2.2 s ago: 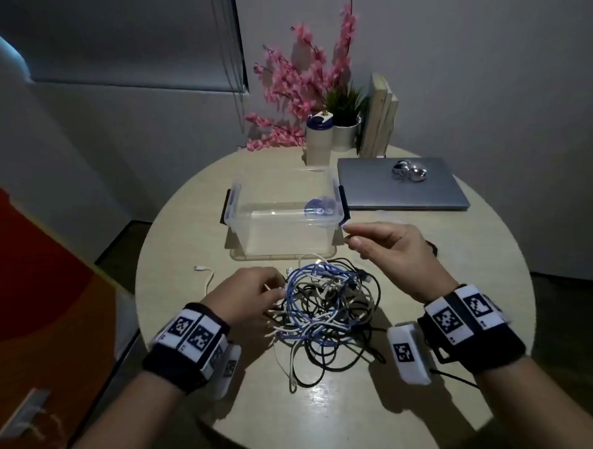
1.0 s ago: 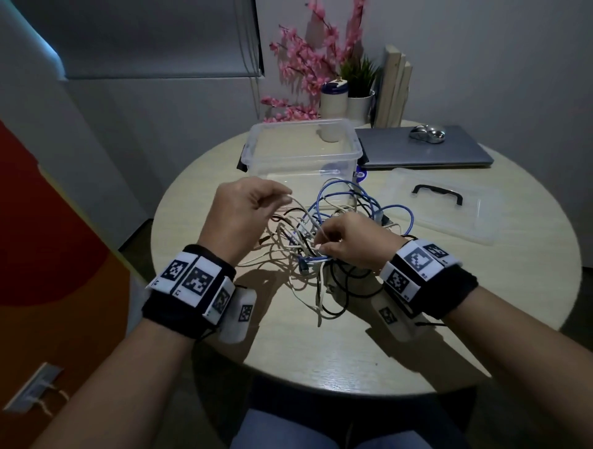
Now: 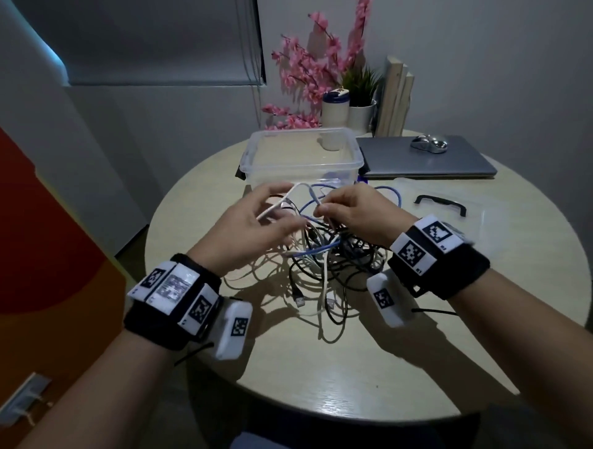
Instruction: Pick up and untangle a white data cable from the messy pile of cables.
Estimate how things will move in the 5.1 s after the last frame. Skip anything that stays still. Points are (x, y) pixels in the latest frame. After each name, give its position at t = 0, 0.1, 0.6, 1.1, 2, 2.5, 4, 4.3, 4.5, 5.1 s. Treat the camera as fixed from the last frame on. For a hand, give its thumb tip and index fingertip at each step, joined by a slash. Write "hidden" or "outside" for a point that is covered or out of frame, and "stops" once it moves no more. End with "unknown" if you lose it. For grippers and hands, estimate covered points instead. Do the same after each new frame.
white data cable: (304, 208) (308, 233) (325, 253) (320, 245) (321, 242) (343, 258) (337, 212) (332, 212) (334, 212) (345, 201)
tangled pile of blue, black and white cables: (324, 250) (326, 254) (338, 255) (334, 256) (333, 251) (344, 261) (337, 230) (327, 233) (327, 234) (316, 217)
left hand: (304, 221)/(301, 188) (298, 203)/(299, 197) (320, 232)/(306, 250) (303, 198)/(298, 214) (280, 192)/(280, 208) (338, 235)/(342, 216) (310, 209)/(324, 207) (305, 198)/(314, 195) (295, 204)/(309, 201) (256, 212)/(252, 211)
right hand: (318, 207)/(316, 217) (321, 224)/(311, 220) (338, 223)/(322, 194) (338, 238)/(340, 241) (354, 219)/(344, 220) (368, 220)/(378, 230) (357, 217)/(349, 209) (355, 223)/(340, 217) (343, 220)/(338, 220) (407, 171)/(401, 169)

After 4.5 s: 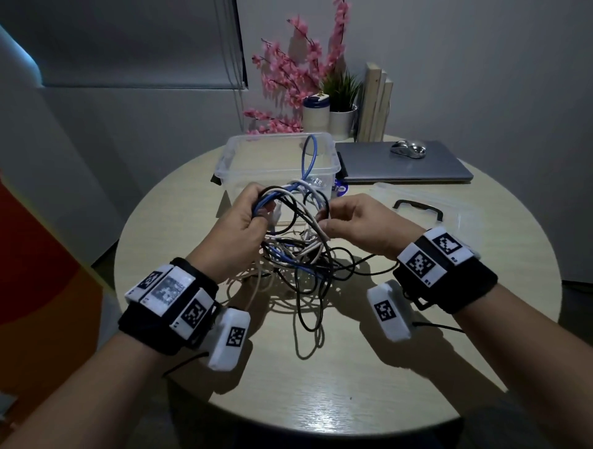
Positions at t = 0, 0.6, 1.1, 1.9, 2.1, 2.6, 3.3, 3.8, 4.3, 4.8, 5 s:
white data cable: (304, 218) (317, 206) (336, 230) (330, 218) (333, 216) (332, 215) (326, 223) (345, 224) (353, 229) (328, 240) (314, 237)
tangled pile of blue, black and white cables: (298, 241) (289, 223) (306, 250) (296, 244) (298, 247) (309, 255) (306, 260) (303, 256) (299, 254) (289, 252) (286, 250)
left hand: (267, 209)/(280, 207) (228, 218)/(224, 217) (289, 233)/(289, 191) (256, 265)/(250, 223) (265, 238)/(281, 218) (303, 202)/(300, 203) (313, 222)/(310, 215) (296, 207)/(277, 220) (290, 275)/(286, 244) (273, 232)/(239, 200) (270, 211)/(238, 177)
right hand: (317, 225)/(311, 226) (381, 176)/(375, 174) (354, 184)/(346, 183) (386, 155)/(380, 159) (363, 168)/(356, 170) (340, 175)/(337, 174) (330, 185)/(320, 190) (367, 158)/(362, 165) (391, 174)/(388, 158) (412, 225)/(391, 219) (381, 237)/(376, 220)

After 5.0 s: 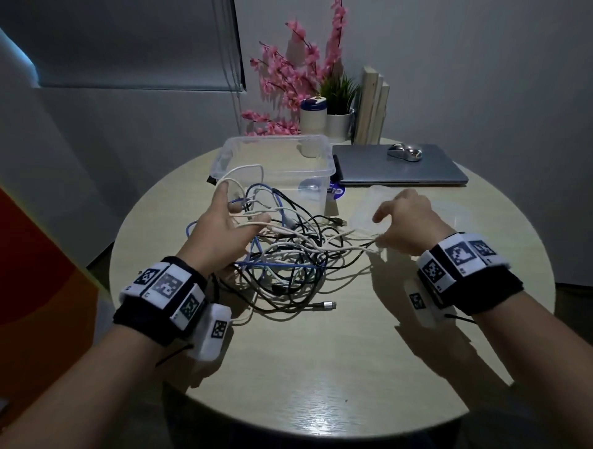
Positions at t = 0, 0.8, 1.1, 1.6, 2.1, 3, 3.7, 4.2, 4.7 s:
white data cable: (310, 239) (278, 209) (300, 216) (302, 215) (274, 202) (243, 201) (289, 227) (293, 232) (288, 209)
tangled pile of blue, black and white cables: (283, 252) (278, 253) (286, 253) (287, 257) (281, 253) (282, 240) (285, 267) (290, 271) (283, 240)
left hand: (267, 213)/(235, 179) (237, 191)/(247, 192) (278, 208)/(275, 195) (286, 205)/(289, 215) (232, 157)/(249, 168) (138, 174)/(152, 180) (264, 245)/(269, 255) (281, 263)/(292, 263) (258, 230)/(242, 211)
right hand: (377, 240)/(373, 222) (326, 209)/(328, 226) (323, 183)/(316, 196) (335, 206)/(328, 203) (310, 229)/(312, 220) (372, 208)/(362, 202) (310, 232)/(303, 220) (301, 236)/(305, 239) (346, 193)/(338, 194)

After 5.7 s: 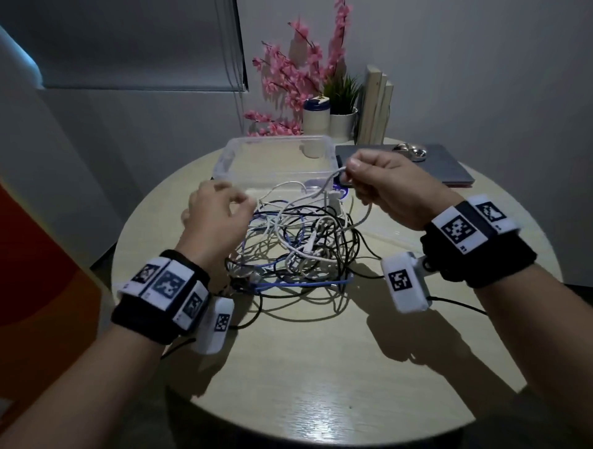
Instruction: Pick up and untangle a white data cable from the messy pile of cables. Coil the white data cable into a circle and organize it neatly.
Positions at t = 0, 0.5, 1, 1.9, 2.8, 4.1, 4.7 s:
white data cable: (310, 218) (302, 236) (301, 242) (287, 246) (282, 208) (228, 184) (304, 181)
tangled pile of blue, black and white cables: (296, 250) (304, 255) (298, 261) (290, 264) (288, 264) (273, 263) (287, 262)
left hand: (256, 197)/(253, 204) (292, 196)/(286, 214) (289, 228)/(283, 239) (293, 261)/(258, 274) (263, 166)/(269, 170) (155, 151)/(166, 145) (287, 173)/(295, 190)
right hand: (346, 166)/(344, 182) (324, 259)/(325, 258) (329, 226)/(325, 200) (320, 244)/(321, 239) (315, 250)/(307, 243) (300, 213)/(295, 218) (308, 166)/(303, 166)

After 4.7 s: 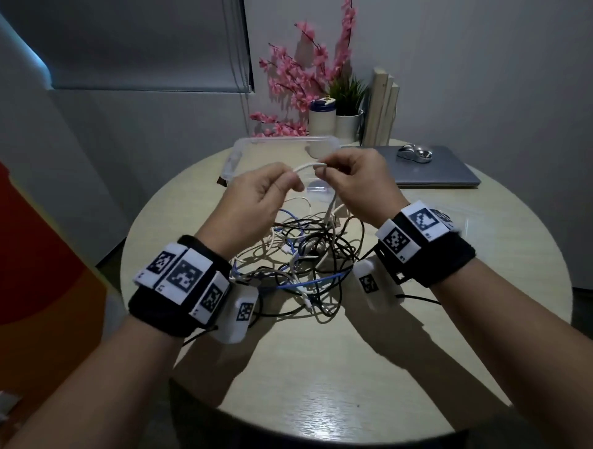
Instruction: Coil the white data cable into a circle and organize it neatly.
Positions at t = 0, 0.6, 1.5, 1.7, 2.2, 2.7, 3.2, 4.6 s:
white data cable: (313, 181) (183, 178) (281, 196) (292, 192) (272, 179) (177, 115) (236, 168) (264, 201)
tangled pile of blue, black and white cables: (296, 261) (279, 267) (286, 266) (286, 268) (287, 270) (281, 270) (266, 280) (266, 280)
left hand: (297, 173)/(305, 190) (147, 85)/(175, 92) (284, 213)/(286, 203) (303, 229)/(310, 220) (259, 174)/(272, 186) (156, 92)/(174, 99) (223, 152)/(242, 162) (198, 194)/(200, 192)
right hand: (317, 166)/(311, 166) (296, 260)/(288, 259) (293, 165)/(289, 171) (302, 155)/(294, 155) (304, 253)/(290, 247) (302, 268)/(282, 262) (271, 238)/(283, 193) (310, 191)/(307, 194)

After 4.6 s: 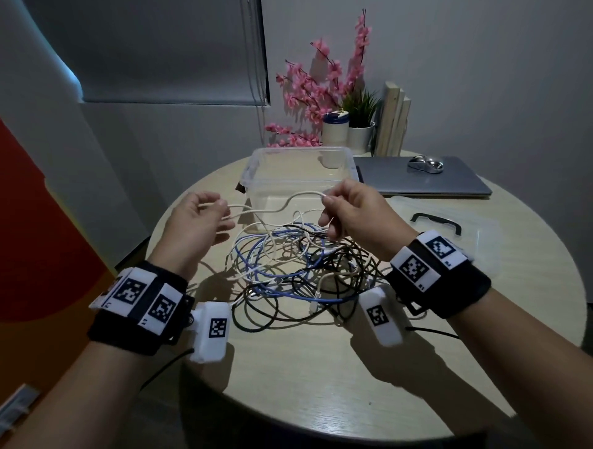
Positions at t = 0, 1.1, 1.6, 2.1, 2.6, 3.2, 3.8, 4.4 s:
white data cable: (283, 206) (302, 203) (284, 204) (304, 218) (306, 192) (293, 198) (312, 189) (288, 204)
left hand: (222, 198)/(223, 196) (298, 262)/(303, 258) (276, 190)/(275, 202) (281, 231)/(283, 234) (264, 224)/(266, 229) (259, 217)/(266, 221) (273, 240)/(274, 246) (251, 220)/(264, 223)
right hand: (326, 197)/(323, 200) (323, 169)/(308, 166) (287, 200)/(274, 220) (312, 176)/(298, 189) (307, 183)/(294, 192) (307, 177)/(305, 205) (308, 184)/(295, 197) (299, 176)/(300, 209)

